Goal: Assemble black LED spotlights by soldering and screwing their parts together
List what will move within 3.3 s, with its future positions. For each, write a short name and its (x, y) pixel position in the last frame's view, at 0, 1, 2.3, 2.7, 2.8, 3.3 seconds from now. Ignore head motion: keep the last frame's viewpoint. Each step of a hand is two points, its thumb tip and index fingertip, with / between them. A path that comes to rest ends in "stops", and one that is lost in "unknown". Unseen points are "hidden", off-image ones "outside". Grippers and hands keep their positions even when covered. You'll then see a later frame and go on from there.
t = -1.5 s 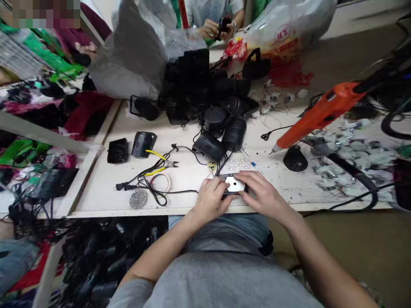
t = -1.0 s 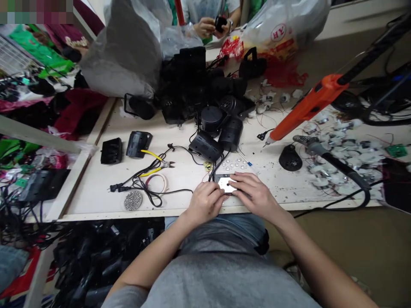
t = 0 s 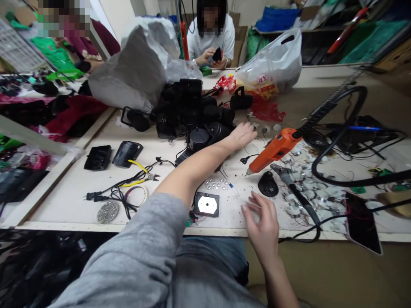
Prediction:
orange electric screwdriver: (275, 151) (275, 151) (275, 151) (284, 183) (285, 186) (296, 291)
white LED board: (207, 204) (200, 211) (207, 206) stops
small round motor with wires: hidden (200, 210) (207, 204) stops
left hand: (247, 137)/(250, 137) (184, 224)/(183, 205) (100, 205)/(99, 207) (185, 240)/(185, 240) (189, 244)/(189, 244) (203, 253)/(202, 252)
right hand: (246, 204)/(250, 191) (196, 216)/(192, 207) (227, 189)/(225, 175) unknown

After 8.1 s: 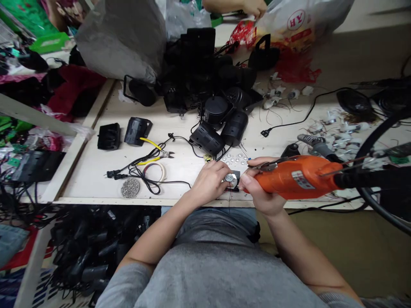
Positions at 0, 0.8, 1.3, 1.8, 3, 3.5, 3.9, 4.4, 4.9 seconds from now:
orange electric screwdriver: hidden (273, 169) (283, 170) (280, 172) (328, 168) (297, 163) (296, 164) (288, 162) (272, 159)
white LED board: (231, 181) (229, 176) (205, 164) (202, 170) (230, 180) stops
left hand: (231, 180)/(232, 176) (227, 180)/(228, 178) (204, 162)/(206, 154) (201, 170)/(206, 160) (230, 181)/(233, 173) (233, 186)/(232, 171) (220, 182)/(227, 169) (231, 181)/(233, 172) (234, 180)/(231, 174)

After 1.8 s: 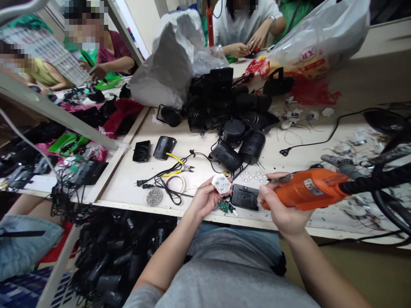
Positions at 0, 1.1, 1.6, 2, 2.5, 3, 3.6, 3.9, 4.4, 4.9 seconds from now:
orange electric screwdriver: (302, 190) (350, 188) (317, 182) (317, 183) (307, 181) (292, 177) (325, 176) (279, 173) (270, 172) (262, 167)
white LED board: (222, 184) (249, 197) (246, 196) (246, 195) (247, 196) (247, 195) (246, 194) hidden hidden hidden
left hand: (220, 185)/(225, 175) (249, 197)/(252, 189) (252, 203)/(251, 188) (239, 197)/(246, 185) (250, 198)/(252, 189) (253, 197)/(250, 190) (250, 197)/(246, 188) (245, 197)/(245, 188) (245, 199)/(243, 191) (247, 197)/(247, 180)
right hand: (259, 184)/(269, 178) (302, 193)/(299, 172) (356, 204)/(277, 166) (357, 208)/(277, 167) (323, 194)/(274, 168) (301, 194)/(259, 172) (346, 198)/(269, 165) (299, 189)/(249, 171) (288, 185)/(243, 168) (285, 175)/(239, 171)

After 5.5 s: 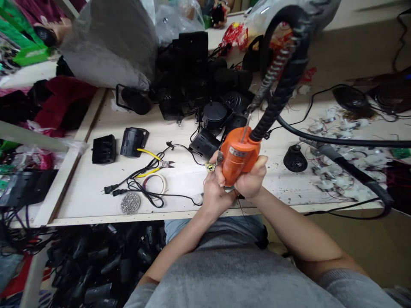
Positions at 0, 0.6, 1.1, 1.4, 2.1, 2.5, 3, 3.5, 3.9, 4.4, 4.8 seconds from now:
orange electric screwdriver: (238, 156) (303, 167) (299, 168) (292, 168) (280, 160) (271, 159) (320, 186) (300, 186) (291, 187) (289, 185) (287, 184)
white LED board: hidden (231, 186) (230, 186) (230, 185) (230, 185) (229, 186) (231, 187) (234, 185) (233, 182) (208, 175) (207, 177)
left hand: (236, 188)/(231, 178) (240, 192)/(232, 177) (240, 192)/(232, 176) (240, 191)/(232, 177) (240, 191)/(231, 179) (241, 191)/(230, 180) (232, 189)/(236, 175) (232, 187)/(234, 182) (231, 183)/(231, 178) (208, 176)/(209, 166) (207, 178)/(209, 168)
right hand: (263, 157)/(214, 171) (363, 188)/(253, 160) (344, 183)/(251, 165) (345, 185)/(249, 169) (322, 173)/(242, 167) (308, 164)/(234, 162) (378, 209)/(269, 175) (339, 206)/(254, 176) (330, 212)/(250, 174) (322, 203)/(251, 174) (336, 209)/(249, 173)

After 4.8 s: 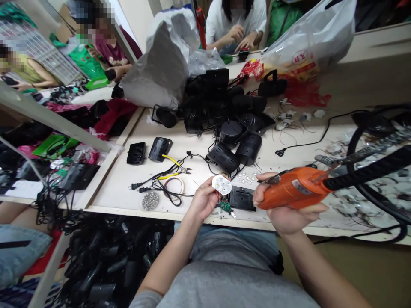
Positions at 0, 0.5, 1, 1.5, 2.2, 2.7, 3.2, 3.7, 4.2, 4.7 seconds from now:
orange electric screwdriver: (292, 189) (290, 188) (296, 188) (298, 185) (300, 187) (322, 162) (322, 145) (333, 134) stops
white LED board: (222, 184) (223, 186) (225, 187) (229, 185) (230, 185) (228, 188) (234, 190) (252, 197) (250, 196) (246, 195)
left hand: (221, 184)/(224, 176) (222, 188)/(225, 177) (225, 187)/(226, 178) (230, 183)/(230, 177) (231, 184)/(230, 177) (228, 186)/(228, 179) (235, 186)/(233, 181) (253, 197)/(254, 190) (250, 196)/(253, 190) (245, 199)/(249, 184)
right hand: (332, 209)/(260, 179) (327, 210)/(259, 178) (332, 210)/(261, 178) (326, 204)/(263, 175) (319, 207)/(263, 172) (347, 173)/(287, 152) (302, 165)/(331, 147) (268, 197)/(268, 193) (255, 201)/(252, 194) (253, 202)/(252, 194)

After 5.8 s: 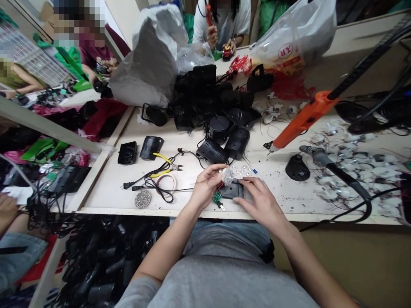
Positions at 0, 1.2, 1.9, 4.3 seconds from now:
white LED board: (227, 176) (234, 186) (230, 192) (234, 189)
small green circuit board: (217, 198) (212, 206) hidden (208, 203)
left hand: (227, 174)/(226, 167) (215, 191)/(220, 190) (208, 198)/(216, 201) (228, 209)/(233, 204)
right hand: (235, 193)/(236, 179) (237, 192)/(231, 179) (231, 195)/(227, 191) unknown

